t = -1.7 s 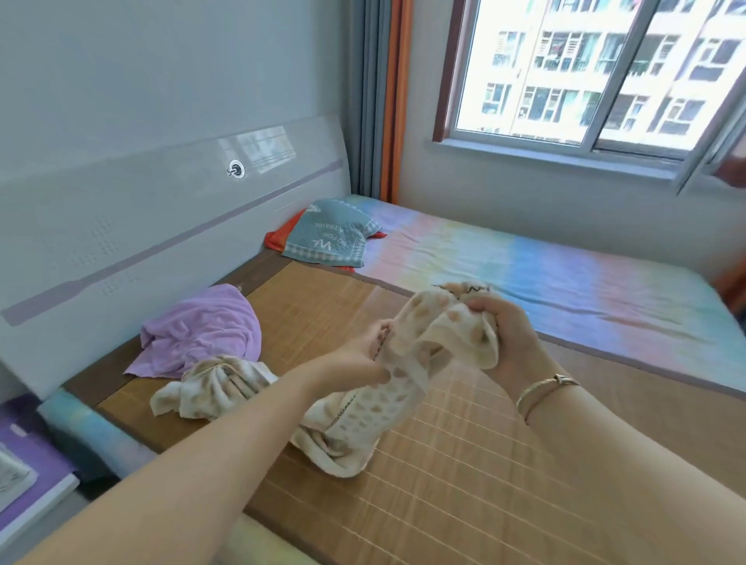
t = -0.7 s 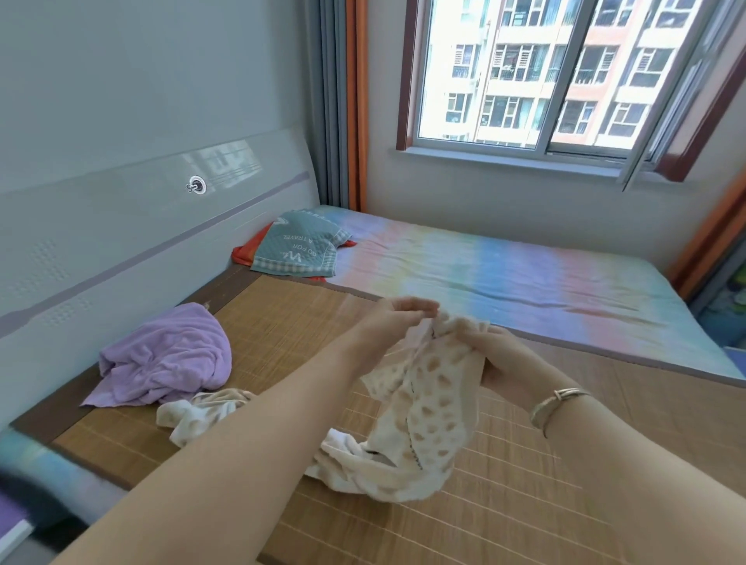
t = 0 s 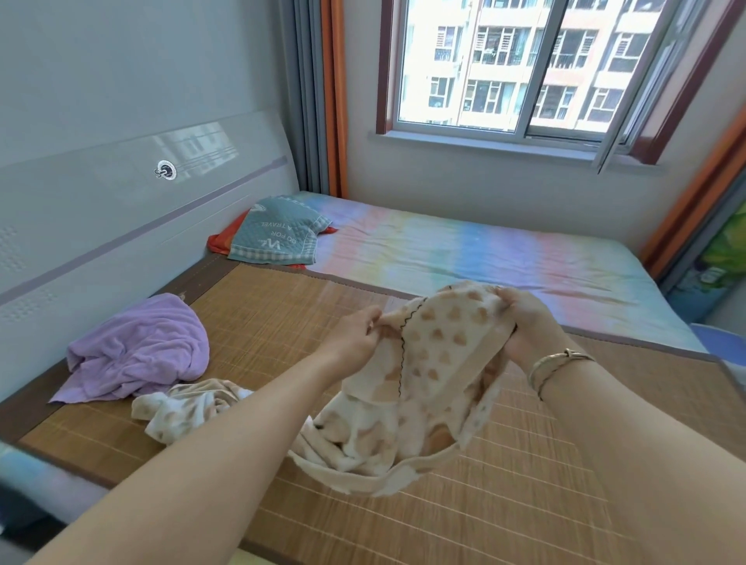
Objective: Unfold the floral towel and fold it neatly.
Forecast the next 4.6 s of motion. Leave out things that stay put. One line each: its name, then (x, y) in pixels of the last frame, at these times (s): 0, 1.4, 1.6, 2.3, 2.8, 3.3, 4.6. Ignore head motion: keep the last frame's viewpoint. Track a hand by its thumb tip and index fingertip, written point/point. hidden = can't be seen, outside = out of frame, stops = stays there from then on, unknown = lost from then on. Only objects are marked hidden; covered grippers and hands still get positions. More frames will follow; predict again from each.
beige and white floral towel: (385, 425) (369, 456) (341, 444) (300, 413) (327, 336) (305, 235) (367, 393)
left hand: (384, 321)/(377, 332) (417, 299)/(419, 322) (361, 361)/(355, 349) (259, 340)/(251, 330) (306, 237)/(319, 238) (321, 162)/(310, 176) (319, 468)/(317, 463)
right hand: (488, 289)/(477, 292) (401, 364)/(397, 328) (425, 316)/(409, 321) (411, 348)/(412, 346) (418, 238)/(415, 226) (471, 189)/(466, 164) (464, 541)/(462, 509)

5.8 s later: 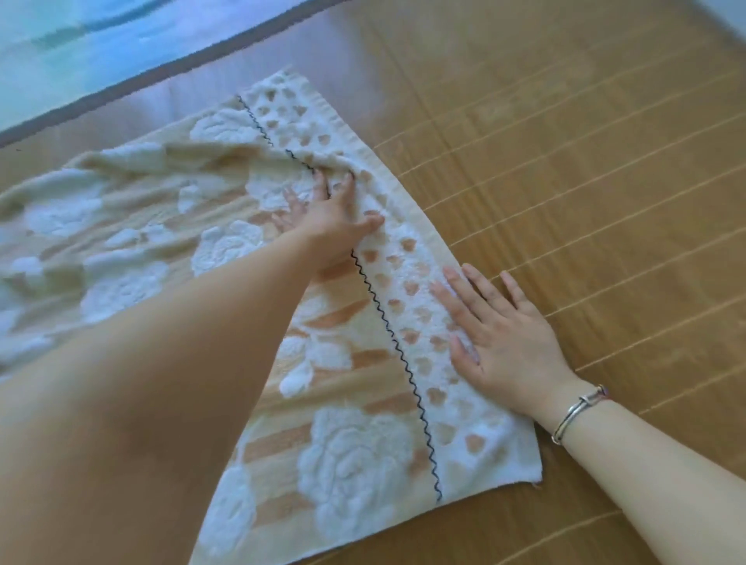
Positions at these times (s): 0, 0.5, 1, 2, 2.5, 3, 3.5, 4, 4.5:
beige and white floral towel: (186, 233) (426, 157) (395, 194) (44, 292) (71, 318) outside (89, 358) outside outside
left hand: (396, 210)/(360, 167) (669, 166)/(610, 108) (567, 185)/(560, 134) outside outside outside outside outside outside
right hand: (464, 329)/(453, 278) outside/(723, 233) (730, 261)/(719, 191) (16, 305)/(38, 252) (35, 277)/(63, 262) outside (19, 318)/(86, 301) outside outside

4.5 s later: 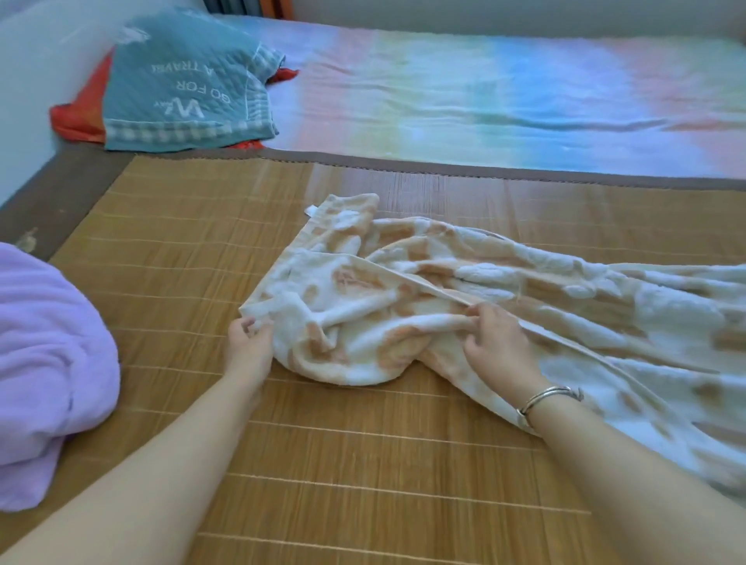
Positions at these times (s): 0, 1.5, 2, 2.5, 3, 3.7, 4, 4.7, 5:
beige and white floral towel: (525, 309) (517, 348) (513, 353) (471, 362) (462, 367) (464, 386) (425, 374) (445, 374) (461, 392)
left hand: (268, 320)/(257, 317) (282, 401)/(284, 402) (224, 397)/(195, 397) (88, 513)/(76, 523) outside/(7, 557) (281, 314)/(277, 289) (255, 286)/(229, 268) (267, 268)/(246, 237) (433, 241)/(431, 217)
right hand: (472, 335)/(468, 312) (356, 463)/(344, 423) (324, 547)/(303, 536) outside/(322, 541) outside (333, 299)/(338, 276) (286, 279)/(291, 252) (403, 235)/(403, 227) (536, 252)/(552, 255)

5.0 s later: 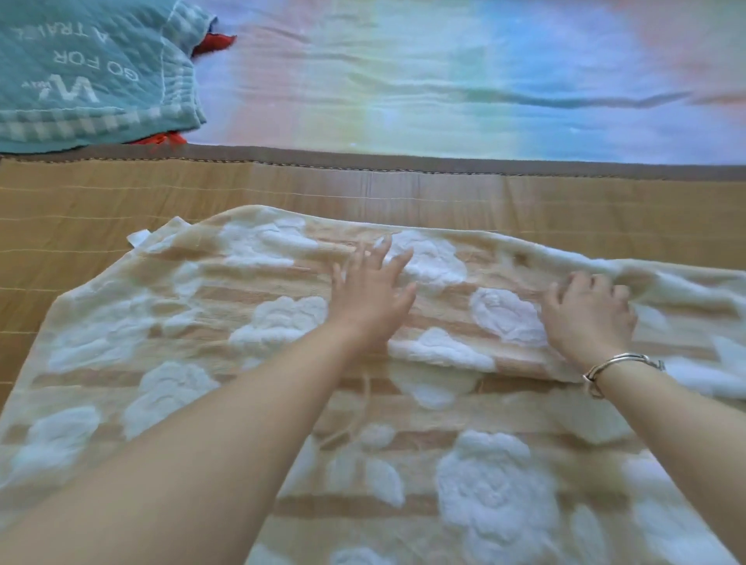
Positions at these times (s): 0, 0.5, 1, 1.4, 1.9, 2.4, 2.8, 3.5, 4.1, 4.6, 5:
beige and white floral towel: (455, 419) (448, 410) (514, 405) (568, 378) (568, 378) outside outside outside outside outside outside
left hand: (415, 279)/(411, 240) (463, 296)/(451, 251) outside outside outside outside outside outside outside outside outside
right hand: (558, 285)/(577, 286) (638, 314)/(628, 294) outside outside outside outside outside outside unknown

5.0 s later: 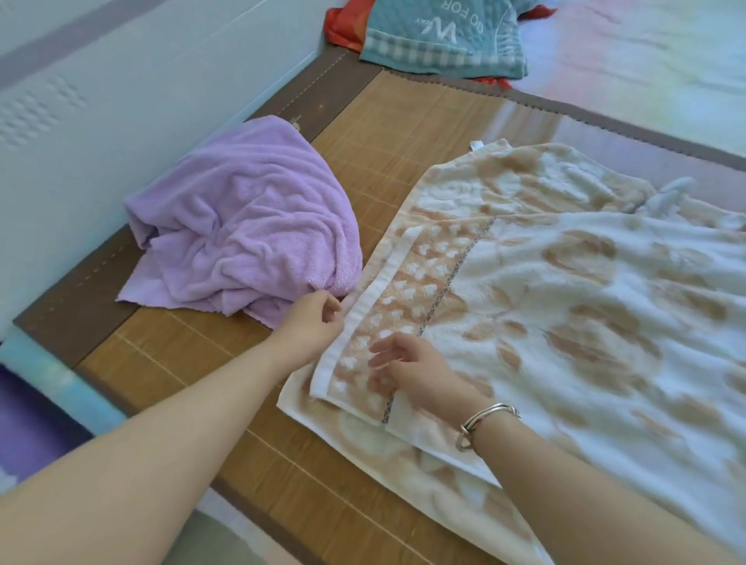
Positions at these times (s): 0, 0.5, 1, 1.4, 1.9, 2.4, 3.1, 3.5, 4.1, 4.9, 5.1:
beige and white floral towel: (559, 350) (650, 403) (666, 429) (712, 540) outside outside outside outside outside outside outside
left hand: (340, 318)/(339, 311) (537, 502)/(519, 421) (638, 531)/(607, 431) outside outside/(392, 550) outside outside outside outside outside outside
right hand: (398, 370)/(373, 355) (591, 516)/(580, 440) (657, 522)/(645, 447) outside outside outside outside outside outside outside outside

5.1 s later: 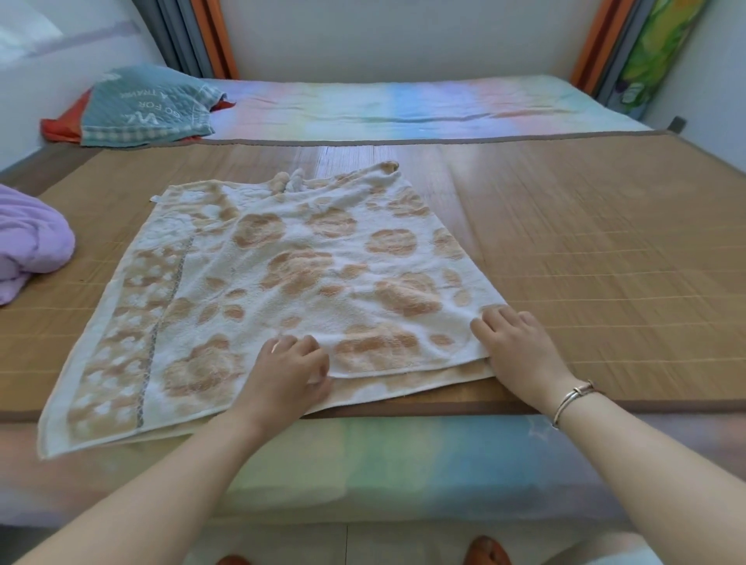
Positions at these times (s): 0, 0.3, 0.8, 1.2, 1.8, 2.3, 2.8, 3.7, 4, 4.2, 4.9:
beige and white floral towel: (291, 291) (293, 296) (290, 302) (290, 301) (330, 341) (308, 339) (287, 327) (317, 328) (295, 310) (270, 291) (259, 289)
left hand: (333, 377)/(323, 372) (325, 389)/(318, 396) (272, 413)/(291, 367) (159, 426)/(191, 372) (220, 394)/(202, 412) (160, 334)/(157, 314) (187, 286)/(180, 319) (256, 311)/(251, 318) (214, 279)/(210, 290) (160, 249)/(154, 258) (141, 257)/(135, 250)
right hand: (513, 350)/(490, 331) (538, 362)/(517, 346) (427, 356)/(424, 344) (310, 341)/(307, 319) (363, 369)/(390, 388) (248, 286)/(234, 277) (285, 287)/(271, 271) (315, 278)/(314, 280) (242, 217)/(245, 219) (190, 192)/(192, 191) (213, 235)/(191, 216)

